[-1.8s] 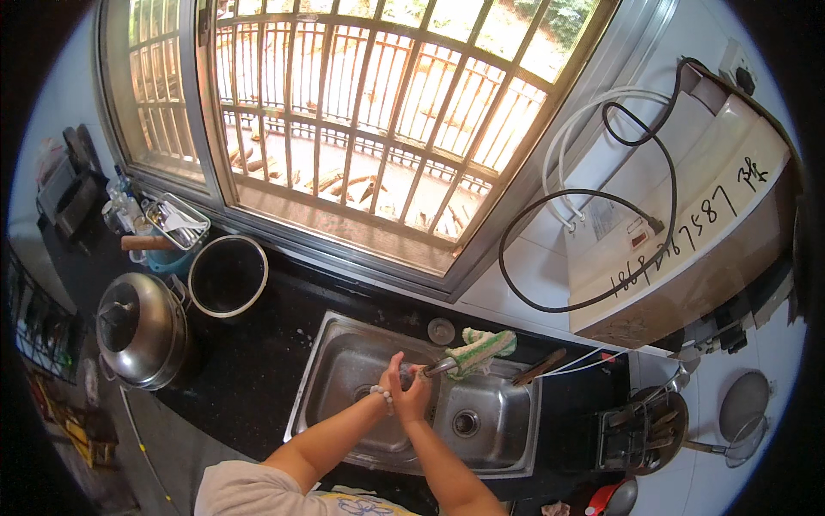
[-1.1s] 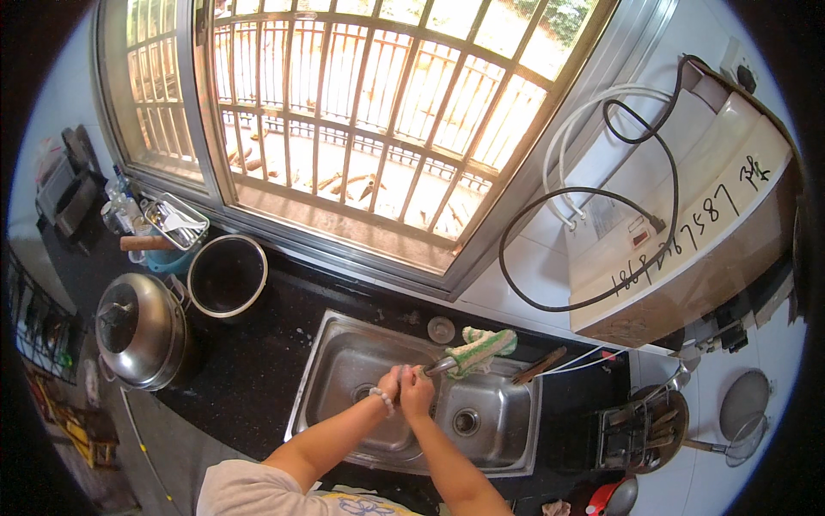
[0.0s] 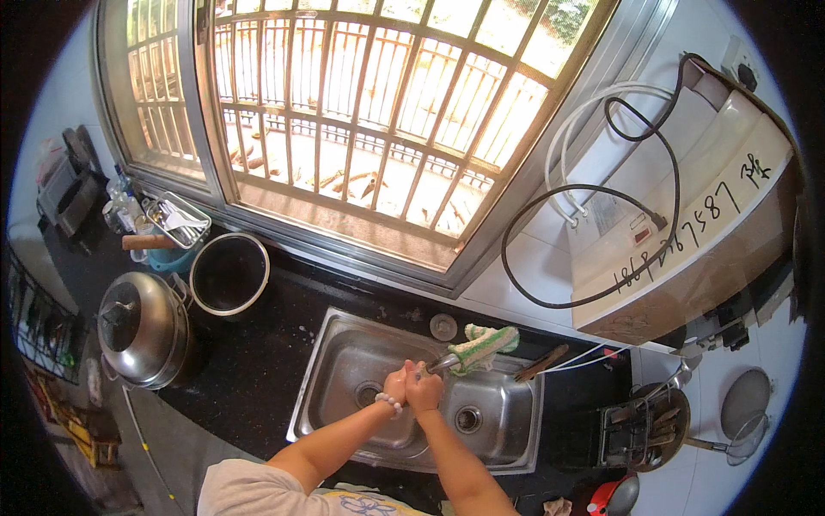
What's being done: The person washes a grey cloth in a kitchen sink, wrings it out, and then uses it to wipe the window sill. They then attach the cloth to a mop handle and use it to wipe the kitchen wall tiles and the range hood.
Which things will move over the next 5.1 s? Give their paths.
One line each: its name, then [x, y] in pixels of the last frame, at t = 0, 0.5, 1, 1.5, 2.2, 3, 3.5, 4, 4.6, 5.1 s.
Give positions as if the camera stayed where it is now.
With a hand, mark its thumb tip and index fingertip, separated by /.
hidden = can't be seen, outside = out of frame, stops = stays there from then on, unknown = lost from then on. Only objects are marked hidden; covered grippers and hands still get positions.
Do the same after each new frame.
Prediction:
grey cloth: [411, 383] [407, 378] [407, 385] [410, 389] [393, 384] [392, 382] [406, 385] [396, 397] [399, 385] [397, 394]
left hand: [414, 368]/[418, 373] [407, 364]/[418, 375] [410, 362]/[425, 367] [407, 368]/[421, 371] [380, 367]/[380, 378] [384, 361]/[403, 372] [395, 369]/[400, 365] [405, 364]/[409, 381] [388, 354]/[399, 363] [395, 362]/[408, 371]
right hand: [409, 365]/[415, 372] [402, 377]/[410, 362] [400, 364]/[417, 365] [410, 360]/[417, 373] [405, 375]/[410, 365] [431, 369]/[428, 374] [435, 372]/[432, 373] [398, 377]/[403, 389] [413, 369]/[416, 361] [390, 371]/[404, 368]

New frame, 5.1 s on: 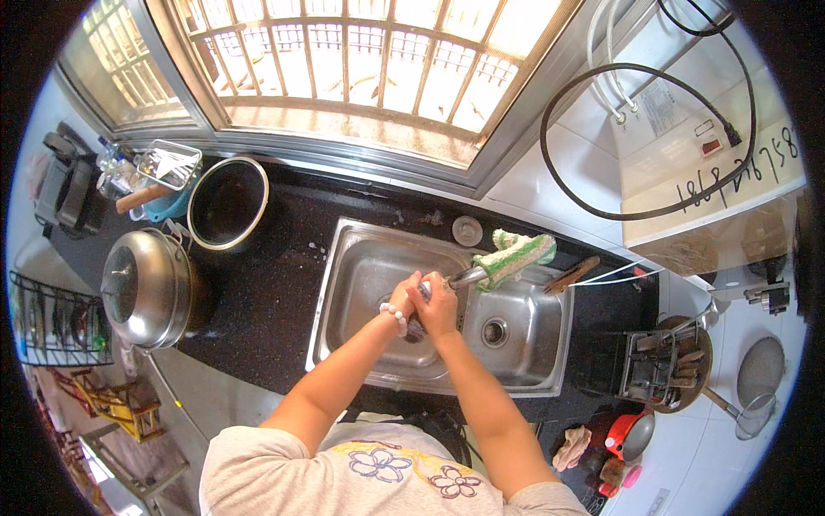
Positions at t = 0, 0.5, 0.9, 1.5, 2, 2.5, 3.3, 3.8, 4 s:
grey cloth: [419, 310] [426, 305] [431, 285] [432, 292] [438, 289] [437, 296] [438, 296] [429, 313] [440, 298]
left hand: [416, 273]/[430, 283] [428, 280]/[420, 272] [419, 285]/[428, 271] [433, 279]/[439, 280] [440, 290]/[436, 273] [430, 269]/[441, 280] [425, 287]/[426, 259] [431, 281]/[431, 273] [435, 280]/[440, 280]
right hand: [409, 286]/[425, 282] [452, 270]/[448, 277] [446, 276]/[450, 256] [416, 287]/[435, 284] [467, 277]/[472, 271] [420, 292]/[444, 280] [449, 289]/[476, 275] [447, 291]/[462, 280] [434, 285]/[450, 275]

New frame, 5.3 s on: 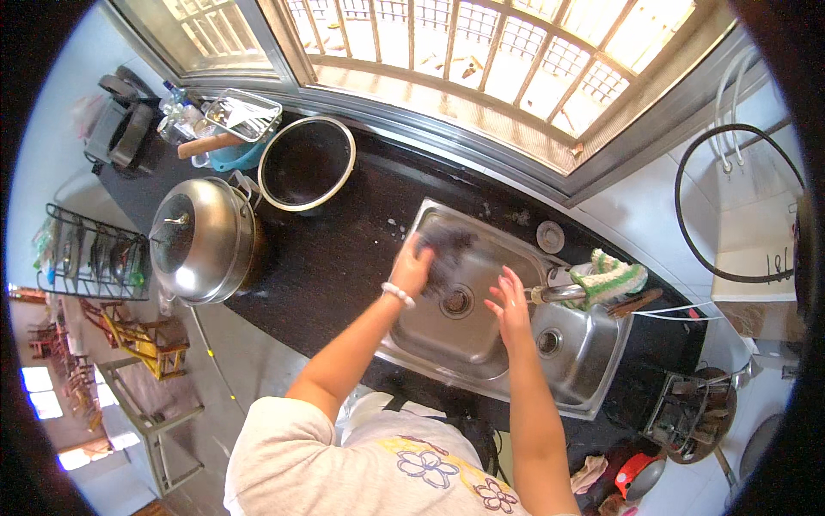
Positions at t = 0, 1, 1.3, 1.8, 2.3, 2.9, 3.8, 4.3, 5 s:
grey cloth: [442, 255] [458, 383] [465, 312] [447, 103] [403, 167] [494, 219] [476, 210] [488, 294] [518, 305]
left hand: [431, 251]/[425, 234] [438, 395]/[459, 389] [454, 315]/[453, 305] [469, 127]/[456, 97] [411, 189]/[402, 170] [494, 237]/[503, 217] [478, 232]/[490, 212] [482, 277]/[489, 278] [522, 307]/[524, 280]
right hand: [505, 281]/[503, 270] [515, 327]/[511, 322] [524, 326]/[520, 319] [526, 330]/[522, 324] [506, 304]/[509, 296] [519, 250]/[526, 231] [524, 261]/[534, 244] [531, 303]/[529, 293] [548, 298]/[546, 297]

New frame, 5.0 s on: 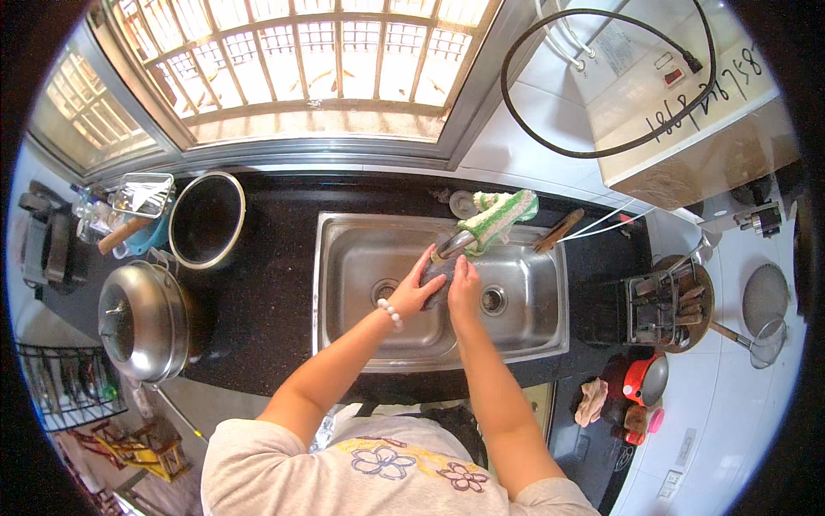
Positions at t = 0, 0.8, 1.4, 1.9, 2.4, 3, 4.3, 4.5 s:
grey cloth: [436, 276] [422, 273] [441, 260] [442, 260] [434, 252] [425, 252] [418, 250] [428, 243]
left hand: [439, 276]/[433, 251] [417, 259]/[419, 262] [439, 253]/[437, 249] [444, 266]/[439, 243] [430, 236]/[423, 238] [431, 253]/[427, 234] [419, 233]/[418, 241] [442, 258]/[428, 228]
right hand: [461, 258]/[461, 258] [427, 251]/[437, 255] [440, 255]/[455, 249] [457, 246]/[456, 250] [431, 252]/[447, 236] [436, 235]/[425, 239] [425, 237]/[434, 241] [454, 238]/[445, 246]

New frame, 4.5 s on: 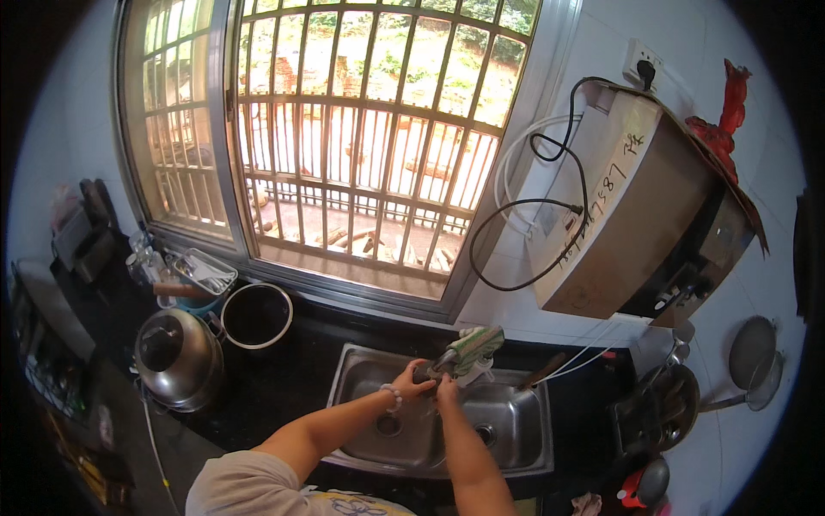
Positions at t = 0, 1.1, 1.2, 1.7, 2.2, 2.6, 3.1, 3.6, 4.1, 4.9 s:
grey cloth: [424, 375] [427, 376] [429, 377] [427, 385] [420, 376] [419, 381] [446, 387] [435, 380] [424, 382] [428, 382]
left hand: [434, 383]/[425, 363] [425, 370]/[422, 370] [425, 367]/[424, 371] [424, 363]/[432, 378] [422, 371]/[420, 369] [417, 372]/[419, 380] [425, 388]/[423, 380] [431, 369]/[427, 375] stops
right hand: [446, 374]/[438, 382] [430, 369]/[437, 371] [424, 367]/[437, 367] [423, 372]/[431, 374] [423, 364]/[440, 368] [414, 371]/[434, 374] [439, 377]/[433, 382] [430, 373]/[445, 370] [428, 367]/[434, 374] [421, 374]/[437, 373]

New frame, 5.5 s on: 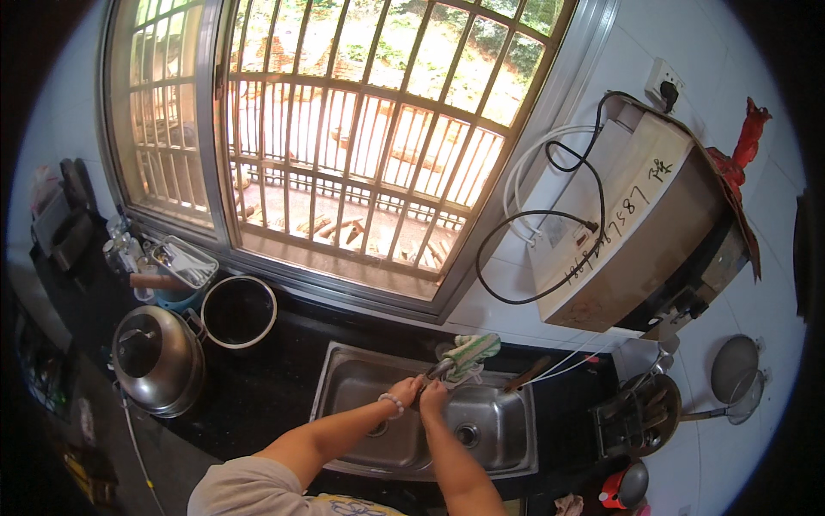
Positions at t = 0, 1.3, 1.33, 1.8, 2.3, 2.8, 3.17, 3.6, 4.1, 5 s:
right hand: [438, 379]/[438, 378] [429, 378]/[435, 385] [430, 379]/[437, 387] [429, 375]/[438, 373] [418, 382]/[428, 383] [437, 381]/[438, 385] [412, 377]/[424, 376] [426, 385]/[429, 393] [430, 375]/[427, 381] [432, 383]/[430, 392]

